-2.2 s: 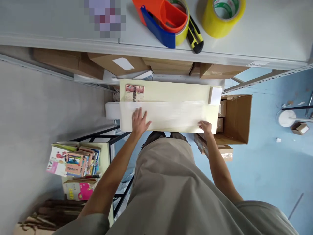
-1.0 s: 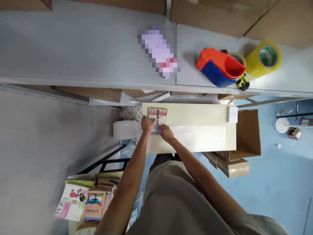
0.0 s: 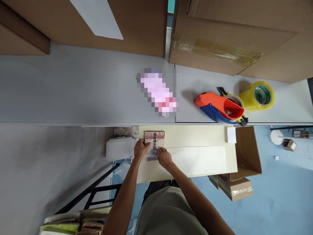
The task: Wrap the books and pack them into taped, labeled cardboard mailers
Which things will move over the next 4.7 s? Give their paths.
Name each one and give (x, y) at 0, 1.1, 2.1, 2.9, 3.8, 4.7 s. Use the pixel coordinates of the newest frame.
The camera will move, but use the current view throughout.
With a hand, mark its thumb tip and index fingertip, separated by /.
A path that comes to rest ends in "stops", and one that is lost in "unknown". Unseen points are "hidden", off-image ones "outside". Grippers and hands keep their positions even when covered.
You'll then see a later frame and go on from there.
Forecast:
small paperback book with illustrated cover: (154, 144) (192, 167) (202, 160) (203, 158) (207, 150) (189, 152)
white foam wrapping sheet: (191, 161) (191, 161) (184, 160) (176, 161) (178, 160) (170, 163)
left hand: (150, 142)/(147, 144) (189, 164)/(182, 160) (200, 157)/(196, 156) (200, 164)/(195, 158) (200, 156)/(197, 148) (189, 164)/(186, 164)
right hand: (158, 157)/(156, 151) (201, 156)/(192, 161) (222, 155)/(222, 157) (201, 157)/(201, 158) (212, 147)/(214, 150) (186, 157)/(187, 152)

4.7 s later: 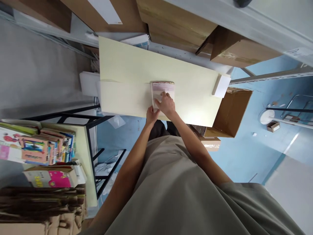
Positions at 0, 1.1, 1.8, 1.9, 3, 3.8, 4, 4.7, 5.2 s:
white foam wrapping sheet: (137, 99) (137, 99) (140, 96) (139, 94) (139, 96) (138, 92) stops
yellow and black utility knife: outside outside outside outside outside outside outside (223, 31) (164, 109)
left hand: (160, 109)/(158, 108) (145, 104)/(145, 100) (114, 80)/(114, 79) (113, 76)/(113, 74) (150, 106)/(153, 103) (170, 61)/(178, 41) outside (191, 53)/(201, 41) (155, 107)/(157, 106)
right hand: (156, 98)/(161, 95) (167, 101)/(172, 99) (165, 102)/(171, 100) (162, 101)/(173, 97) (166, 100)/(167, 99) (213, 58)/(228, 34) outside (212, 59)/(236, 20) (162, 114)/(163, 108)

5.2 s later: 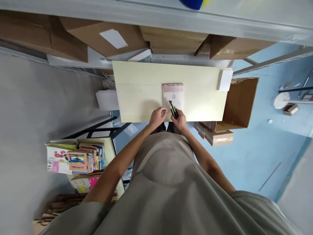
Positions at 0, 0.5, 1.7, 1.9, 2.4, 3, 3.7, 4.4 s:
white foam wrapping sheet: (151, 100) (151, 100) (151, 100) (151, 100) (151, 100) (151, 100) (171, 101) (173, 100)
yellow and black utility knife: (174, 110) (173, 102) (163, 94) (163, 99) (166, 118) (202, 89) outside outside
left hand: (166, 110)/(167, 109) (165, 105)/(165, 91) (160, 102)/(163, 89) (160, 102)/(162, 89) (163, 102)/(162, 88) (182, 92)/(186, 79) (170, 90)/(171, 81) (174, 109)/(172, 103)
right hand: (173, 115)/(173, 110) (168, 106)/(173, 101) (163, 98)/(164, 89) (165, 105)/(165, 96) (168, 123)/(167, 117) (199, 99)/(205, 88) (226, 28)/(219, 23) (178, 99)/(181, 99)

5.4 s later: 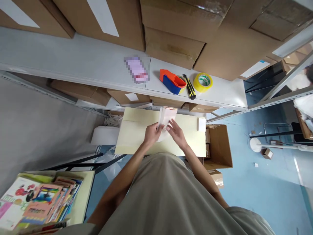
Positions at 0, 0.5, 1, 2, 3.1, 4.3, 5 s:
small paperback book with illustrated cover: (167, 121) (161, 124) (161, 125) (147, 123) (136, 121) stops
white foam wrapping sheet: (166, 123) (161, 126) (160, 126) (147, 124) (136, 122) stops
left hand: (164, 125)/(163, 131) (163, 129)/(164, 124) (167, 141)/(166, 129) (143, 129)/(142, 131) (125, 121)/(127, 122) outside outside
right hand: (167, 128)/(169, 119) (164, 124)/(164, 124) (161, 126)/(161, 127) (137, 130)/(144, 123) (135, 119)/(140, 120) outside/(95, 225) outside

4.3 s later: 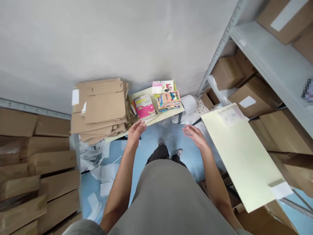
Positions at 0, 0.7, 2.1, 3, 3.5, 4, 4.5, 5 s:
brown cardboard mailer: (105, 107) (90, 105) (184, 123) (259, 144) (273, 143) (273, 147) (280, 154) (279, 153)
left hand: (143, 122)/(142, 121) (90, 122)/(88, 119) (158, 129)/(162, 126) (243, 125)/(235, 122) (253, 131)/(246, 125) (254, 134)/(250, 123) (256, 140)/(250, 131) (259, 140)/(250, 136)
right hand: (186, 127)/(185, 126) (121, 113)/(123, 112) (180, 154)/(186, 155) (267, 167)/(272, 165) (273, 166)/(280, 166) (272, 166)/(266, 165) (279, 166)/(271, 167) (275, 162)/(273, 168)

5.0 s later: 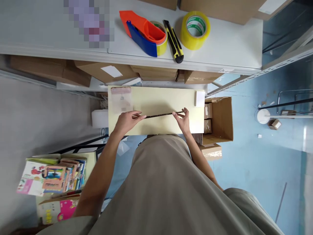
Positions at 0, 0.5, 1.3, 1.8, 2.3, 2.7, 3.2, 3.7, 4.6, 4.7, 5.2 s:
brown cardboard mailer: (159, 116) (163, 119) (156, 109) (162, 114) (162, 113) (162, 112) (164, 107) (163, 114) stops
left hand: (147, 116)/(143, 115) (148, 121)/(147, 117) (144, 113)/(143, 111) (152, 125)/(151, 113) (157, 128)/(156, 115) (151, 119)/(146, 109) (156, 122)/(147, 108) (146, 109)/(146, 112) (146, 110)/(147, 104) (145, 110)/(147, 105) (151, 113)/(151, 109)
right hand: (173, 112)/(182, 106) (173, 119)/(173, 118) (174, 127)/(168, 115) (172, 129)/(167, 121) (168, 124)/(167, 117) (171, 125)/(173, 114) (178, 122)/(179, 114) (178, 114)/(180, 115) (173, 112)/(175, 111) (173, 110)/(175, 115) (174, 111)/(175, 117)

